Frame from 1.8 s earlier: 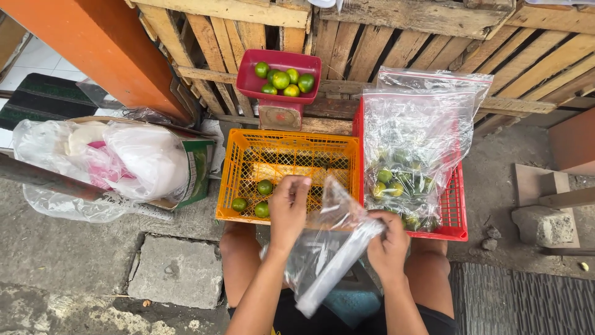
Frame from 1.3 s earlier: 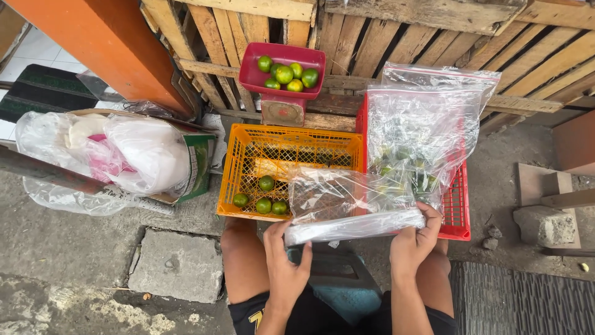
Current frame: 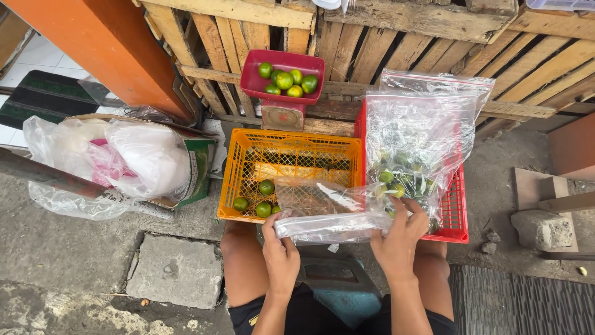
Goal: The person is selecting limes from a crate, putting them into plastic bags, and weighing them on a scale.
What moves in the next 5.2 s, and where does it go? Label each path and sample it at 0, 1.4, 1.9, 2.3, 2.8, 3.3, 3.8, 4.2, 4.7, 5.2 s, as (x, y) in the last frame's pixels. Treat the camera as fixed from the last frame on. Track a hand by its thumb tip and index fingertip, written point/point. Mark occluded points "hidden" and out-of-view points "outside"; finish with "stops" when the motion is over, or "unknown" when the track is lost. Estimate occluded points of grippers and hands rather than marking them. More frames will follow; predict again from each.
clear zip bag: (330, 214) (313, 205) (330, 184) (332, 194) (328, 193) (326, 188) stops
yellow-green lime: (284, 81) (284, 81) (284, 81) (284, 81) (284, 81) (284, 81) (283, 69) (322, 189) (324, 180) (327, 172)
left hand: (282, 238)/(279, 214) (284, 224)/(288, 213) (335, 208)/(333, 205) (344, 217)/(338, 201) (284, 191)/(287, 184) (244, 192)/(241, 183) (244, 192)/(243, 187) stops
right hand: (378, 229)/(393, 199) (321, 221)/(324, 194) (335, 191)/(325, 185) (334, 193)/(325, 180) (328, 183)/(327, 180) (300, 98)/(297, 86) (281, 80)/(281, 59) (326, 199)/(314, 186) (342, 186)/(337, 179) (311, 89)/(310, 77)

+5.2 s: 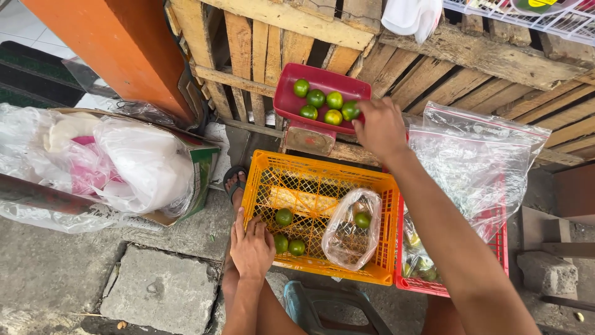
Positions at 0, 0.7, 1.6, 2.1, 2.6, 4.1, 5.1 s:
dark green lime: (351, 111) (358, 169) (360, 215) (361, 236) stops
yellow lime: (333, 117) (333, 117) (333, 117) (332, 117) (342, 103) (355, 204) (355, 204)
light green lime: (335, 100) (335, 100) (335, 100) (335, 100) (335, 100) (330, 113) (342, 223)
right hand: (354, 122)/(354, 108) (351, 179)/(366, 155) (363, 230)/(354, 219) (333, 116)/(347, 106) (334, 113)/(349, 100) (319, 117)/(338, 116) (356, 222)/(350, 218)

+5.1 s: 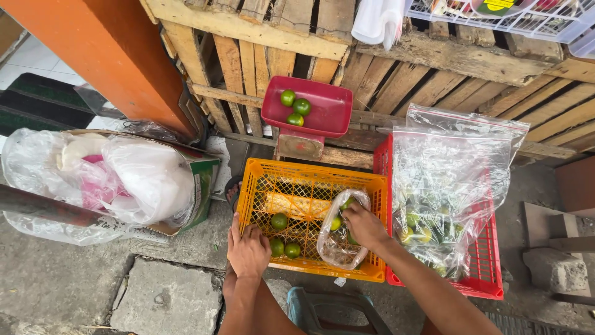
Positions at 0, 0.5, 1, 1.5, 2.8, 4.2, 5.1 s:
green lime: (295, 120) (295, 120) (320, 182) (345, 241) stops
dark green lime: (301, 107) (301, 107) (301, 107) (301, 107) (310, 107) (330, 244) (330, 244)
green lime: (288, 98) (288, 98) (288, 98) (288, 98) (288, 98) (288, 98) (337, 185)
right hand: (349, 221)/(342, 218) (297, 122)/(311, 112) (294, 115)/(309, 101) (348, 257)/(341, 239) (305, 117)/(312, 93) (325, 173)/(325, 173) (331, 188)/(328, 182)

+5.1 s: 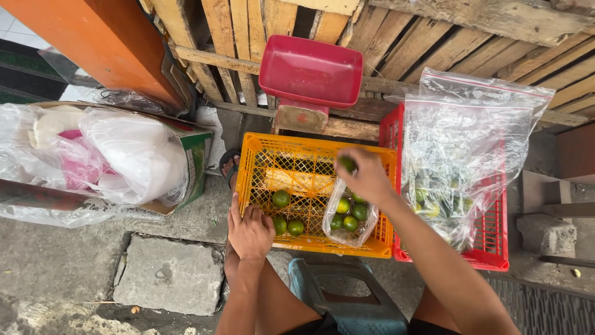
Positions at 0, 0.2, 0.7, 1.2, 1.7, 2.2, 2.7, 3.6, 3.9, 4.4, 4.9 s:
clear zip bag: (351, 214) (351, 214) (351, 214) (354, 209) (345, 202) (346, 206) (335, 210) (346, 222) (335, 215) (351, 222) (349, 226)
green lime: (347, 165) (357, 210) hidden hidden hidden hidden hidden hidden hidden hidden hidden
left hand: (261, 215)/(261, 213) (262, 217)/(260, 214) (288, 220)/(282, 208) (332, 230)/(318, 217) (319, 215)/(314, 197) (313, 221)/(306, 212) (285, 211)/(280, 207) (313, 228)/(308, 221) (280, 216)/(277, 212) (303, 223)/(303, 213) (289, 226)/(288, 226)
right hand: (339, 168)/(336, 160) (349, 213)/(350, 203) (368, 238)/(365, 233) (362, 191)/(365, 170) (364, 181)/(366, 180) (380, 187)/(376, 184) (386, 193)/(382, 187) (377, 215)/(375, 215) (385, 200)/(391, 204) (396, 202)/(382, 197) (398, 219)/(393, 203)

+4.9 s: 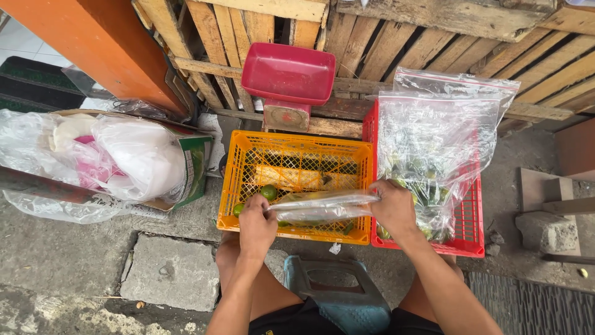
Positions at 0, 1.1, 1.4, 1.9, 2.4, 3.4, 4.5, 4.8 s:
clear zip bag: (321, 207) (318, 205) (324, 209) (325, 210) (329, 224) (329, 213) (329, 195) (358, 176)
left hand: (269, 212)/(268, 211) (256, 208)/(255, 195) (274, 211)/(269, 200) (259, 215)/(262, 210) (278, 223)/(266, 227) (260, 213)/(265, 207) (282, 202)/(293, 199) (286, 190)/(304, 196)
right hand: (372, 204)/(367, 189) (381, 195)/(383, 182) (383, 200)/(376, 193) (397, 201)/(396, 201) (392, 219)/(386, 207) (407, 209)/(394, 202) (384, 191)/(385, 179) (466, 161)/(464, 166)

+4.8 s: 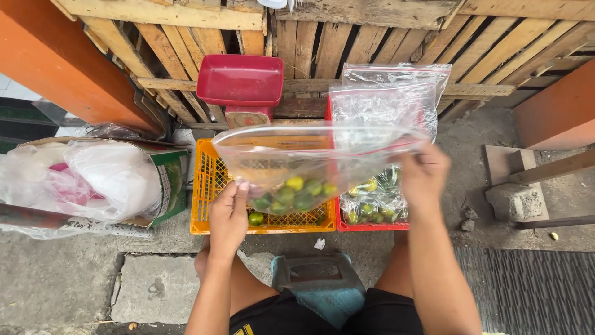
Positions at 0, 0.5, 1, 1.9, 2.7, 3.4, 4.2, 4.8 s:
clear zip bag: (311, 167) (412, 166) (384, 164) stops
green lime: (256, 218) (256, 218) (256, 218) (256, 218) (253, 215) (255, 84) (228, 89) (228, 89)
green lime: (256, 218) (256, 218) (256, 218) (256, 218) hidden hidden (246, 210) (235, 158)
left hand: (240, 185)/(258, 189) (354, 175)/(355, 190) (369, 201)/(375, 206) (324, 209)/(323, 190) (250, 221)/(248, 214) (249, 222)/(251, 213) (254, 214)/(252, 206) (238, 176)/(245, 176)
right hand: (395, 141)/(393, 145) (502, 118)/(497, 124) (426, 155)/(448, 152) (378, 183)/(384, 164) (246, 226)/(250, 216) (258, 92)/(256, 75) (253, 101)/(245, 102) (248, 173)/(242, 151)

